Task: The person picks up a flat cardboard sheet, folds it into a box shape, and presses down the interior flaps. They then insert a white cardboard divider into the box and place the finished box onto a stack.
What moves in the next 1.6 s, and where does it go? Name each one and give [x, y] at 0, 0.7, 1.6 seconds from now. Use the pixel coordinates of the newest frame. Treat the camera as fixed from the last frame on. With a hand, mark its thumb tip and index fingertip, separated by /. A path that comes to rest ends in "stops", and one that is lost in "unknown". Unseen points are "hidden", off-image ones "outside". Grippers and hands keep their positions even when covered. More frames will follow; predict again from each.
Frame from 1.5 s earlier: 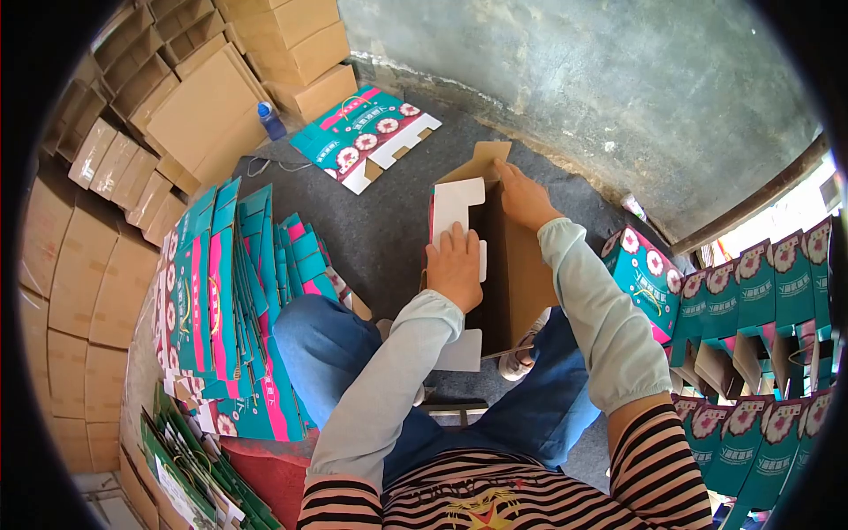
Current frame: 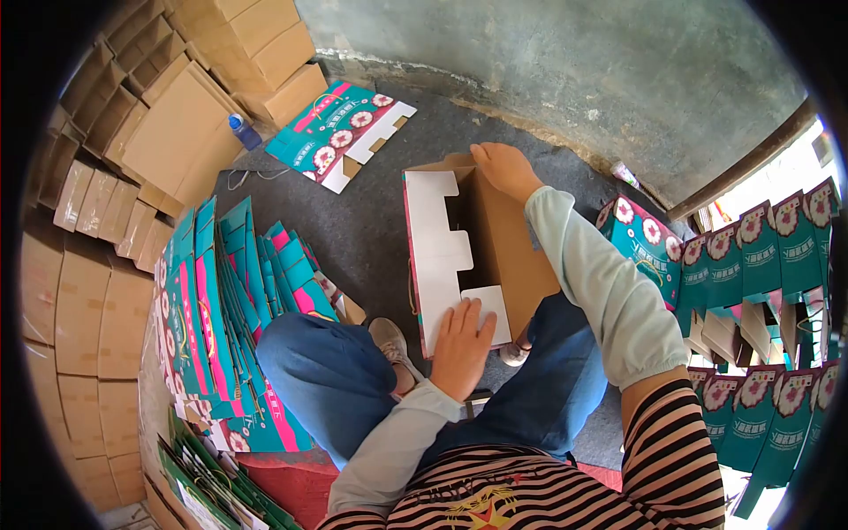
teal cardboard box with white flaps: [477, 254] [471, 230] [464, 220]
left hand: [488, 341]/[487, 314] [447, 305]/[451, 283] [461, 277]/[442, 245]
right hand: [473, 164]/[476, 159] [545, 196]/[555, 200] [518, 240]/[497, 206]

